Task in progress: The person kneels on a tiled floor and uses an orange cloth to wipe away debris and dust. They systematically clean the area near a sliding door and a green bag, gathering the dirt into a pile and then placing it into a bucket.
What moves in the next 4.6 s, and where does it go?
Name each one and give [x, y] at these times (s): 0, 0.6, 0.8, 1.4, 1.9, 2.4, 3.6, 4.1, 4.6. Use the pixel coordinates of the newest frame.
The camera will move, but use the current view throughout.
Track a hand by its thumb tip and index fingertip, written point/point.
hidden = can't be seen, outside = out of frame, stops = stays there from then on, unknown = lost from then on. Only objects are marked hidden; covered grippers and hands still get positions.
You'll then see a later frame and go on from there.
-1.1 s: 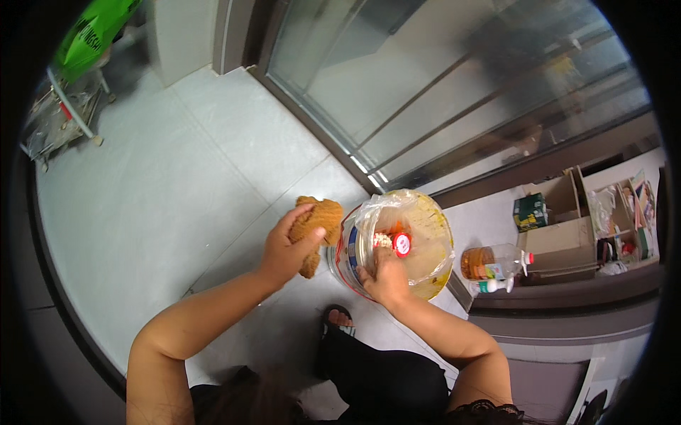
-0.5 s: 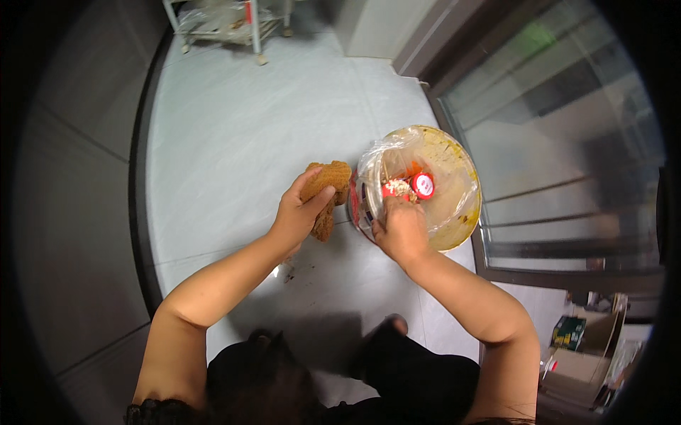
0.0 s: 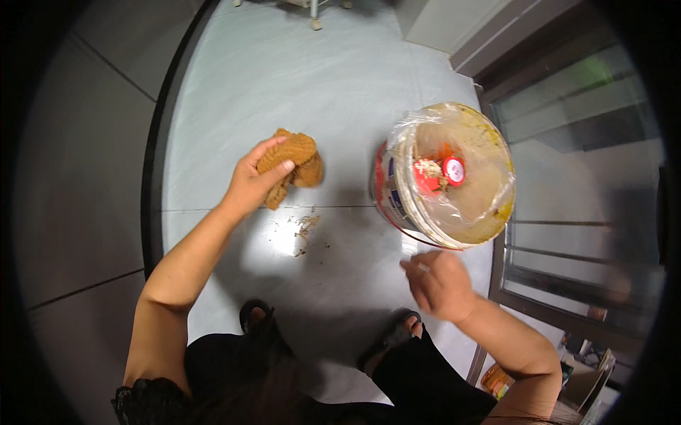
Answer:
orange cloth: [291, 163] [227, 201] [223, 214] stops
small bits of debris: [305, 228] [305, 228] [307, 237] [305, 233] [298, 230] [315, 211] hidden hidden hidden
left hand: [290, 162]/[288, 140] [242, 220]/[232, 199] [250, 241]/[237, 212] [297, 236]/[299, 221] [294, 234]/[297, 225] [307, 218]/[318, 202] [452, 164]/[463, 154] [442, 162]/[465, 154] [437, 158]/[451, 142]
right hand: [416, 273]/[407, 257] [307, 234]/[315, 199] [319, 251]/[323, 214] [310, 245]/[315, 214] [304, 237]/[301, 229] [324, 210]/[323, 203] [480, 160]/[480, 144] [475, 163]/[475, 157] [476, 158]/[472, 151]

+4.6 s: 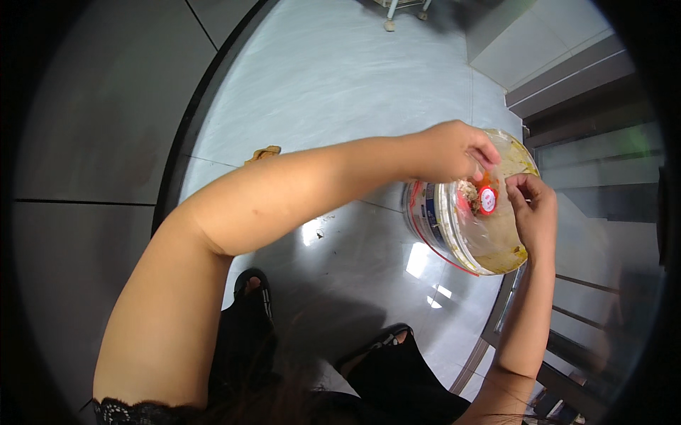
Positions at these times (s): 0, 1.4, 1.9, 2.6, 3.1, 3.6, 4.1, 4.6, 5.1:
orange cloth: [264, 155] [268, 152] [200, 144] [309, 176] [322, 196] [324, 141] [289, 199] [307, 216] [301, 227]
left hand: [478, 176]/[494, 165] [289, 180]/[298, 171] [214, 150]/[207, 129] [312, 205]/[322, 194] [306, 225]/[319, 219] [319, 170]/[327, 161] [281, 234]/[290, 216] [296, 246]/[303, 228] [296, 248]/[299, 229]
right hand: [512, 188]/[510, 180] [357, 217]/[362, 197] [372, 221]/[373, 198] [368, 218]/[368, 195] [356, 211]/[356, 186] [378, 191]/[383, 170] [352, 252]/[374, 224] [324, 269]/[345, 229] [308, 271]/[324, 231]

